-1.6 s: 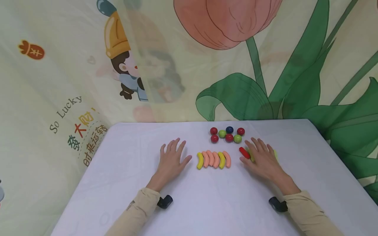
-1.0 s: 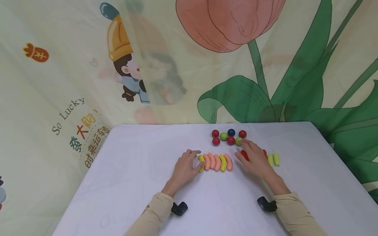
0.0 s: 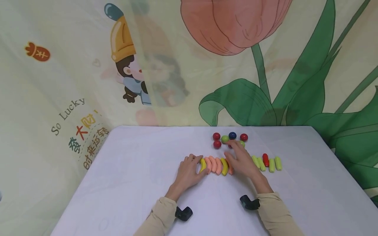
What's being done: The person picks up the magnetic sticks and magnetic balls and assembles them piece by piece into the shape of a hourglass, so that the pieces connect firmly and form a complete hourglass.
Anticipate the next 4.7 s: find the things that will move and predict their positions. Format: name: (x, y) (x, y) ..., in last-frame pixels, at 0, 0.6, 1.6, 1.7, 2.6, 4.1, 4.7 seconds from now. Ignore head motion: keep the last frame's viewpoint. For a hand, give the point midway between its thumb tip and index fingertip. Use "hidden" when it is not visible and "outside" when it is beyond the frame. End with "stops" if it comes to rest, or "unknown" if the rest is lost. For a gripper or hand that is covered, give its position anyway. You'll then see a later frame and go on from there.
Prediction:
yellow curved magnetic stick: (203, 165) (203, 166) (202, 166) (202, 166) (197, 164) (199, 167) (196, 169)
red magnetic ball: (217, 144) (217, 144) (217, 146) (217, 147) (219, 149) (205, 154) (202, 156)
left hand: (205, 164) (205, 166) (204, 166) (203, 166) (199, 157) stops
right hand: (224, 148) (218, 148) (215, 148) (216, 148) (216, 149) (205, 154) (201, 157)

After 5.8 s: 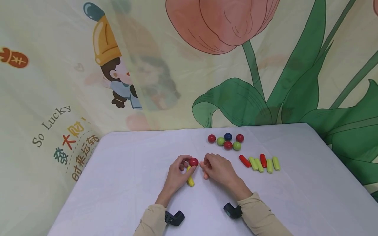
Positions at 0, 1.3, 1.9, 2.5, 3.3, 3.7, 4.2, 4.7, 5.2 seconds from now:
pink curved magnetic stick: (205, 171) (214, 168) (211, 165) (208, 162) (204, 165) (204, 164) (203, 163) (203, 162) (203, 160)
right hand: (202, 167) (214, 169) (208, 166) (204, 164) (201, 166) (203, 166) (203, 164) (203, 162) (215, 157)

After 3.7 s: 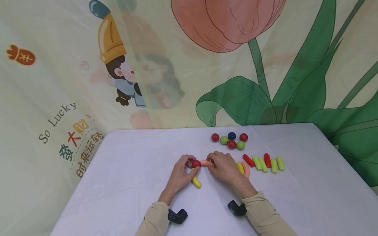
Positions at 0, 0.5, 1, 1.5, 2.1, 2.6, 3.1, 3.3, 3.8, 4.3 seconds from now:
left hand: (197, 164) (197, 164) (197, 165) (196, 164) (201, 160) (204, 160) (201, 159) stops
right hand: (207, 165) (206, 163) (206, 161) (219, 156) (239, 147) (240, 145) (241, 148) (240, 147) stops

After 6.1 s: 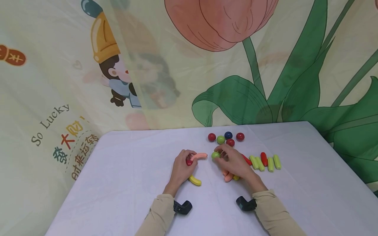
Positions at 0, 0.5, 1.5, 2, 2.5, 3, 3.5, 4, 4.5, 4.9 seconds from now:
yellow curved magnetic stick: (194, 180) (195, 182) (195, 186) (195, 186) (196, 185) (196, 185) (196, 184) (199, 184) stops
red magnetic ball: (189, 161) (190, 162) hidden hidden hidden hidden hidden (189, 174) stops
green magnetic ball: (216, 155) (212, 158) (207, 160) (206, 160) stops
pink curved magnetic stick: (225, 171) (225, 171) (225, 171) (225, 171) (225, 166) (225, 166) (224, 166) (223, 165) (221, 164) (218, 162)
right hand: (214, 156) (210, 158) (209, 160) (220, 157) (223, 159) (222, 163) (222, 163) (220, 161) (217, 160) (214, 161)

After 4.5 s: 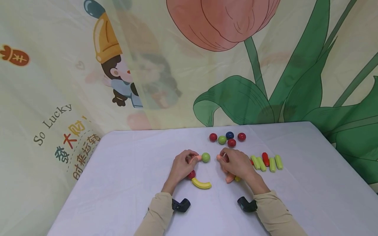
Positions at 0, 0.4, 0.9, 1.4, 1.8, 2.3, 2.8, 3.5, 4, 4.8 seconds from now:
pink curved magnetic stick: (223, 164) (219, 162) (218, 162) (217, 162) (217, 162) (216, 162) (216, 162) (217, 162) (216, 160) (213, 158)
right hand: (218, 160) (215, 161) (214, 162) (213, 163) (213, 162) (213, 162) (217, 160) (228, 148) (230, 146) (233, 147)

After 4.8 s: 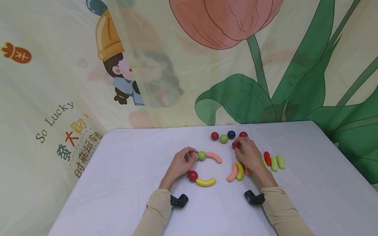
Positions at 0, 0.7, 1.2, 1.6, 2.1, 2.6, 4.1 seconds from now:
red magnetic ball: (236, 146) (232, 148) (227, 151) (226, 154) (226, 158) (223, 160) (220, 161)
left hand: (196, 156) (197, 154) (206, 153) (209, 155) (206, 154) (206, 152) (213, 163)
right hand: (235, 146) (230, 147) (225, 152) (224, 156) (225, 159) (222, 161) (218, 162)

